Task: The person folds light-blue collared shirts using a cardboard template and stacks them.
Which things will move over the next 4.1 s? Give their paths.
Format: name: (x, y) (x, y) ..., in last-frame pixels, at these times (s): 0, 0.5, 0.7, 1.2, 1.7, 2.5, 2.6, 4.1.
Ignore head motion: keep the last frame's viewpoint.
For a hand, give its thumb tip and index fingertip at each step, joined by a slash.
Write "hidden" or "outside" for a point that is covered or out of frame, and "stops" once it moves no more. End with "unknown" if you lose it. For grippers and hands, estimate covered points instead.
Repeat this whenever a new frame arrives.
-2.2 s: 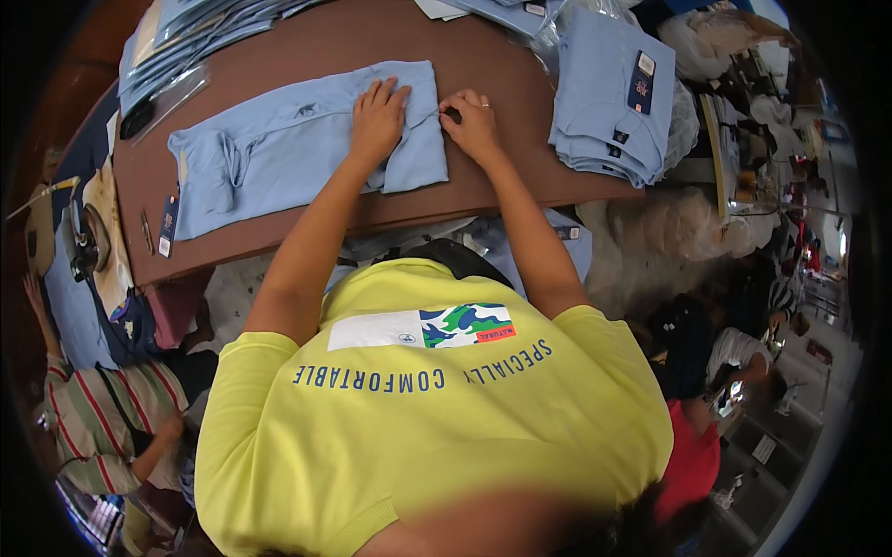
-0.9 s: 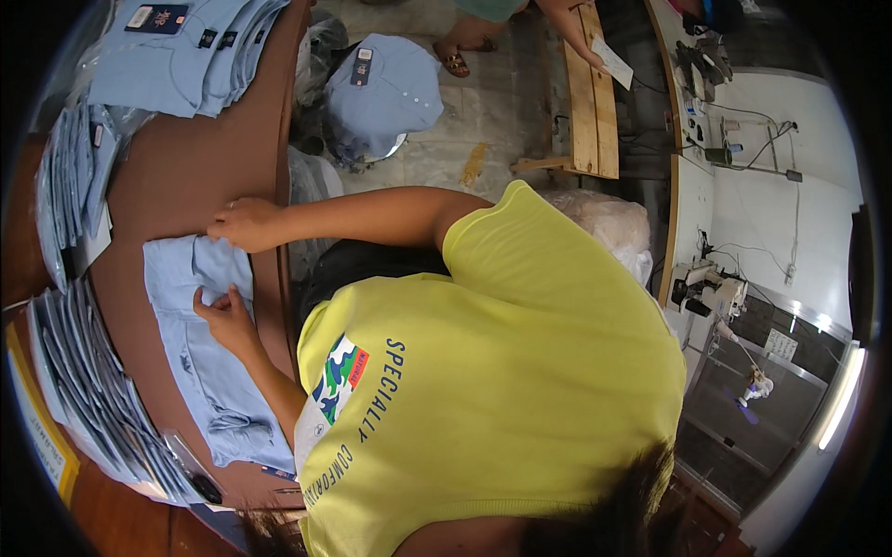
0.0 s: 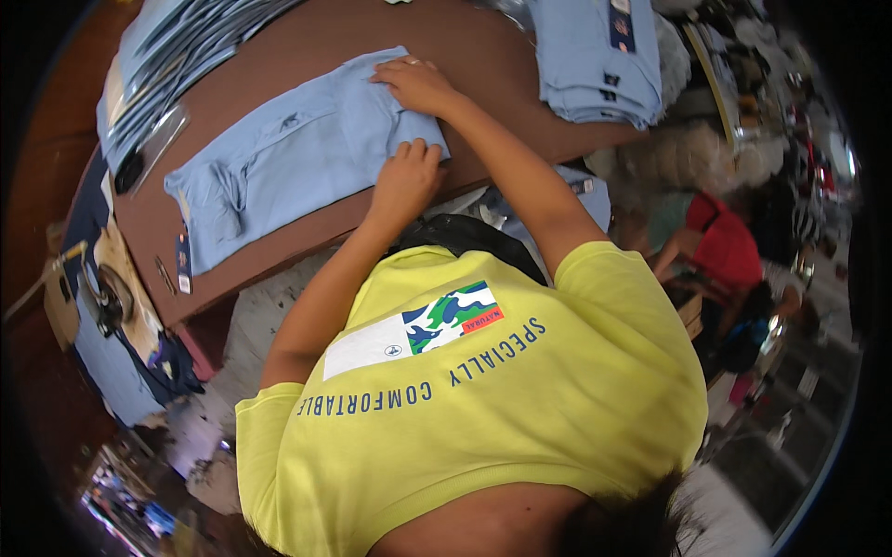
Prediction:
light-blue collared shirt with tag: (304, 153) (285, 164) (279, 162) (214, 198) (229, 207) (219, 203) (220, 206) (231, 205)
left hand: (441, 175)/(434, 155) (434, 135)/(419, 126) (407, 133)/(394, 130) (186, 254)/(190, 236) (202, 255)/(202, 251) (213, 220)/(185, 211) (208, 231)/(182, 228) (211, 258)/(196, 273)
right hand: (389, 86)/(374, 80) (429, 63)/(390, 68) (420, 57)/(391, 61) (175, 151)/(176, 141) (183, 179)/(183, 169) (222, 209)/(203, 193) (222, 208)/(203, 192) (189, 176)/(185, 168)

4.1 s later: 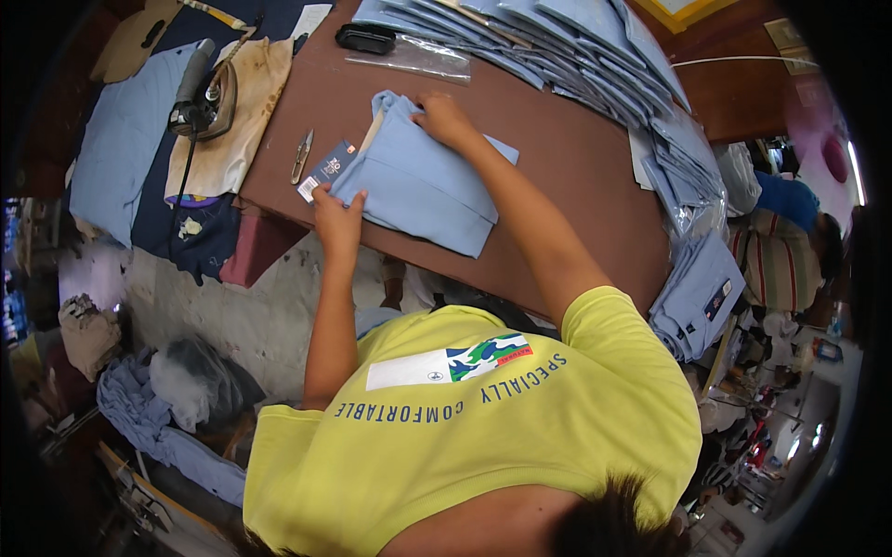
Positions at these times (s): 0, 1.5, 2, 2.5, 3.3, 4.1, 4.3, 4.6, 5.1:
light-blue collared shirt with tag: (422, 178) (669, 260) (719, 292) (711, 286) (699, 272) (708, 286) stops
light-blue collared shirt with tag: (583, 368) (583, 368) (583, 368) (583, 368) (583, 368) (583, 368) (587, 390) (642, 431) (643, 400)
left hand: (360, 194)/(327, 187) (681, 216)/(717, 218) (683, 298)/(693, 302) (664, 303)/(679, 308) (669, 311)/(683, 315) (608, 301)/(625, 297) (612, 303)/(628, 299) (600, 338)/(621, 340) (616, 294)/(636, 292)
right hand: (412, 114)/(412, 103) (716, 280)/(725, 265) (699, 342)/(710, 340) (706, 341)/(713, 331) (722, 264)/(730, 262) (560, 348)/(573, 354) (549, 349)/(551, 350) (596, 385)/(593, 386) (588, 398)/(619, 407)

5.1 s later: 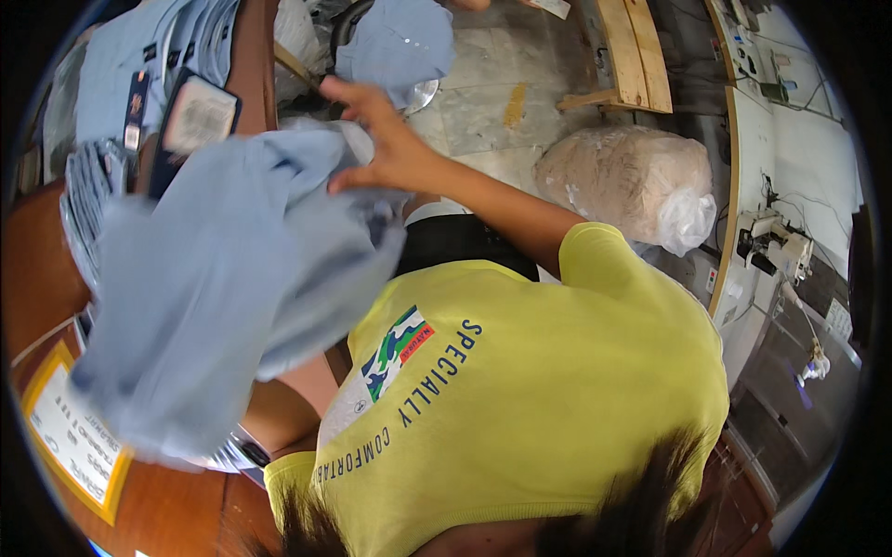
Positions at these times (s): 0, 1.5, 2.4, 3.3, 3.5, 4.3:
light-blue collared shirt with tag: (230, 272) (270, 376) (256, 317) (283, 345) (285, 344) (279, 532)
left hand: (213, 229)/(191, 205) (312, 407)/(320, 419) (291, 418)/(286, 428) (305, 439)/(299, 440) (315, 452)/(304, 447) outside
right hand: (335, 196)/(318, 118) (244, 278)/(233, 277) (191, 195)/(183, 190) (252, 238)/(226, 200) (250, 206)/(242, 182) unknown

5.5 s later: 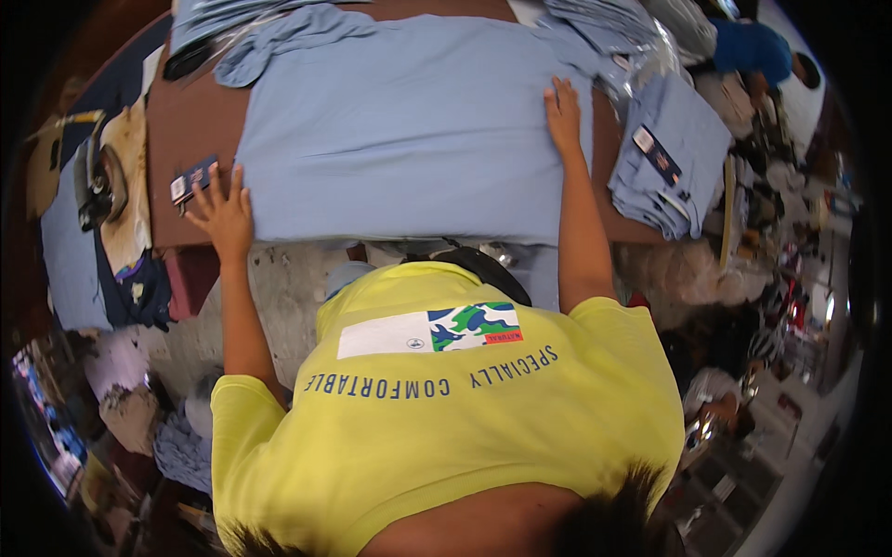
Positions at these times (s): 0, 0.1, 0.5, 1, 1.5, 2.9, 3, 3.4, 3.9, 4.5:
beige cardboard template: hidden hidden (523, 7) (523, 7) (522, 6) (367, 137) (369, 138) (375, 135) (322, 146) (324, 142)
left hand: (243, 192)/(235, 167) (243, 181)/(235, 156) (277, 142)/(264, 119) (275, 145)/(263, 122) unknown
right hand: (546, 95)/(556, 80) (559, 111)/(567, 92) (573, 191)/(586, 176) (508, 20)/(521, 18) (539, 3)/(539, 3) (447, 146)/(441, 141) (448, 147)/(443, 141) (450, 149)/(447, 144) (390, 154)/(403, 140) (380, 158)/(403, 120)

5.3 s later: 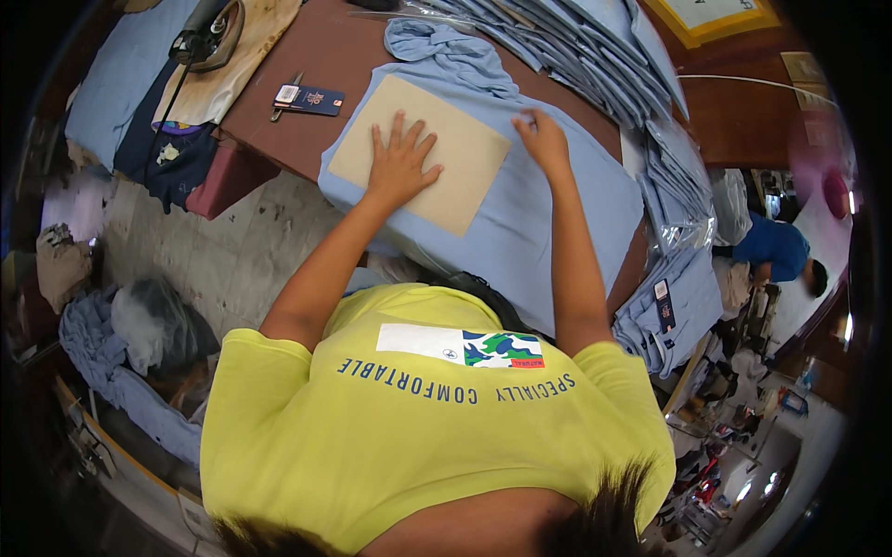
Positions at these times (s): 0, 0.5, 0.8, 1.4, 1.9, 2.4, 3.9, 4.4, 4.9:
light-blue collared shirt with tag: (488, 195) (498, 189) (483, 210) (487, 213) (475, 213) (484, 221) (487, 218) (475, 213) (478, 226)
beige cardboard template: (421, 153) (434, 154) (459, 208) stops
left hand: (440, 168)/(435, 136) (439, 171)/(448, 134) (429, 163)/(427, 123) (410, 151)/(395, 115) (390, 166)/(403, 129) (375, 140)/(401, 126) (415, 112)/(408, 94) (330, 207)/(328, 188) (324, 221)/(326, 222)
right hand: (510, 120)/(523, 113) (443, 86)/(451, 70) (565, 202)/(561, 185) (603, 300)/(613, 295) (625, 246)/(633, 250) (396, 264)/(404, 248) (541, 219)/(552, 216) (552, 341)/(557, 337) (576, 354)/(572, 347)

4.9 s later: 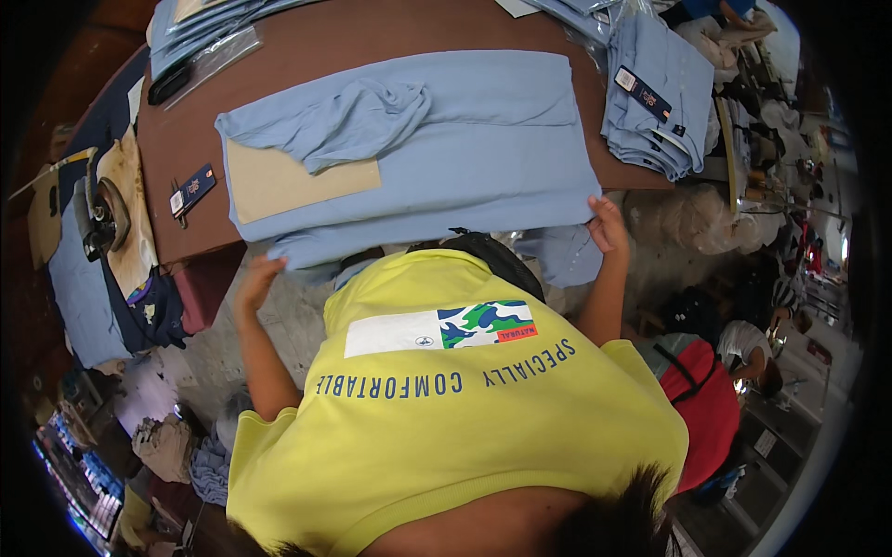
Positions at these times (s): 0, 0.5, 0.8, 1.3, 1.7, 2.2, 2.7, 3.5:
light-blue collared shirt with tag: (411, 150) (395, 118) (384, 122) (377, 126) (385, 116) (387, 118) (398, 116) (420, 115)
left hand: (281, 259)/(287, 257) (244, 115)/(259, 115) (246, 156)/(249, 163) (248, 141)/(273, 134) (244, 151)/(274, 146) (250, 160)/(271, 154) (249, 159)/(269, 151) (417, 117)/(407, 89)
right hand: (591, 195)/(583, 191) (573, 92)/(568, 92) (518, 104)/(508, 105) (328, 141)/(311, 137) (452, 99)/(449, 96) (451, 106)/(452, 102) (472, 112)/(482, 105) (573, 128)/(580, 129)

